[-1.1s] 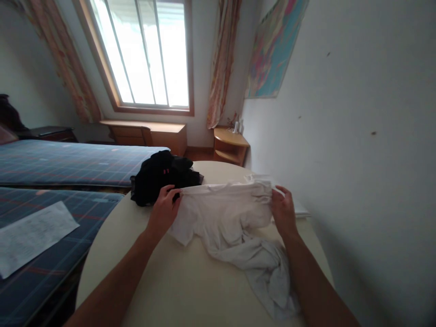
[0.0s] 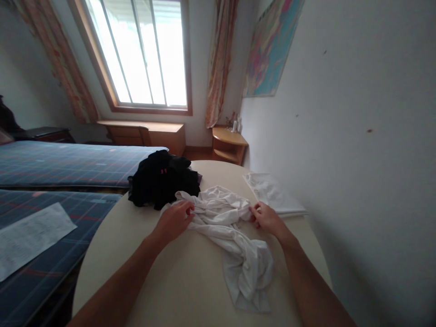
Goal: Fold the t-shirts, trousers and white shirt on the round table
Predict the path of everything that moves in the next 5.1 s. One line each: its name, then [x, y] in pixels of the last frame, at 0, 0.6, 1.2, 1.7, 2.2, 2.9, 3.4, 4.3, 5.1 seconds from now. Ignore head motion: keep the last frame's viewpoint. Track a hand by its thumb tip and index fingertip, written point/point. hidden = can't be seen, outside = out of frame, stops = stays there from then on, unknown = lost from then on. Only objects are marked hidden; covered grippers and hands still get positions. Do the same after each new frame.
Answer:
white t-shirt: [228, 232] [230, 230] [223, 212] [222, 212] [223, 212] [225, 213] [224, 209] [221, 208] [220, 207]
left hand: [191, 213]/[194, 211] [197, 217]/[199, 217] [183, 200]/[178, 194] [210, 228]/[217, 224] [203, 212]/[205, 212] [184, 195]/[180, 190] [180, 195]/[176, 192] stops
right hand: [250, 207]/[252, 213] [245, 215]/[240, 203] [258, 197]/[264, 190] [254, 203]/[262, 194] [263, 196]/[271, 195] [262, 205]/[265, 192] [275, 199]/[272, 196] [232, 227]/[229, 228] [238, 220]/[233, 218]

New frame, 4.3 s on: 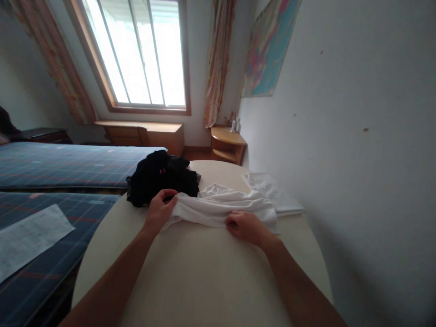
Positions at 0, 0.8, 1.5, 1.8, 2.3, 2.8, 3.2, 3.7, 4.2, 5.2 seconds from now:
white t-shirt: [219, 208] [218, 207] [218, 204] [220, 211] [219, 211] [219, 212] [219, 211] [223, 216] [224, 229] [226, 232]
left hand: [178, 197]/[176, 193] [177, 196]/[175, 193] [173, 197]/[173, 193] [178, 201]/[180, 200] [176, 199]/[177, 197] [177, 199]/[177, 197] [177, 199]/[177, 196] [176, 220]/[179, 213] [165, 245]/[166, 240] [181, 271]/[182, 276]
right hand: [231, 227]/[228, 227] [237, 220]/[232, 217] [258, 215]/[252, 215] [252, 225]/[252, 230] [247, 233]/[245, 234] [252, 235]/[250, 230] [269, 243]/[257, 234] [287, 244]/[277, 241] [300, 258]/[292, 260] [293, 266]/[287, 264]

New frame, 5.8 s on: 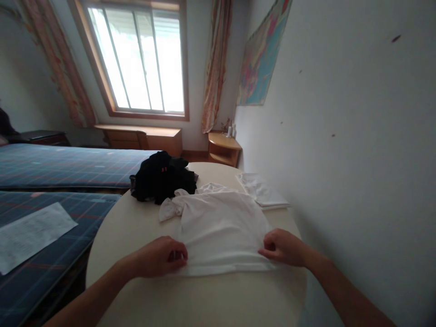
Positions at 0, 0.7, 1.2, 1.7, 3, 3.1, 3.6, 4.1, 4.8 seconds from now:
white t-shirt: [221, 232] [217, 257] [213, 259] [210, 261] [215, 250] [214, 249] [213, 246] [211, 244] [214, 231]
left hand: [182, 260]/[184, 264] [189, 246]/[195, 239] [186, 232]/[187, 228] [191, 222]/[188, 218] [183, 201]/[181, 196] [178, 201]/[175, 198] [173, 200]/[173, 198] [185, 198]/[183, 194] [187, 175]/[191, 166]
right hand: [261, 251]/[272, 257] [251, 253]/[243, 240] [243, 253]/[237, 246] [232, 229]/[233, 231] [252, 191]/[252, 189] [247, 192]/[247, 190] [243, 196]/[243, 195] [238, 193]/[238, 194] [244, 177]/[244, 174]

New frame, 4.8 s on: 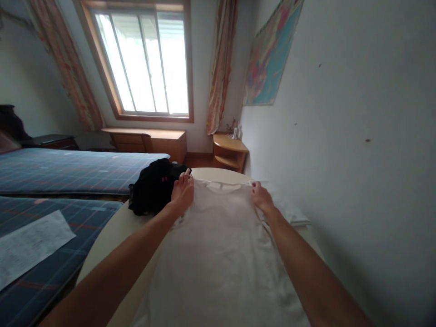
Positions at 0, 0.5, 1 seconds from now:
white t-shirt: [219, 254] [218, 264] [211, 274]
left hand: [189, 187]/[194, 176] [209, 226]/[206, 211] [198, 233]/[197, 217]
right hand: [253, 188]/[253, 184] [222, 218]/[222, 211] [206, 247]/[210, 225]

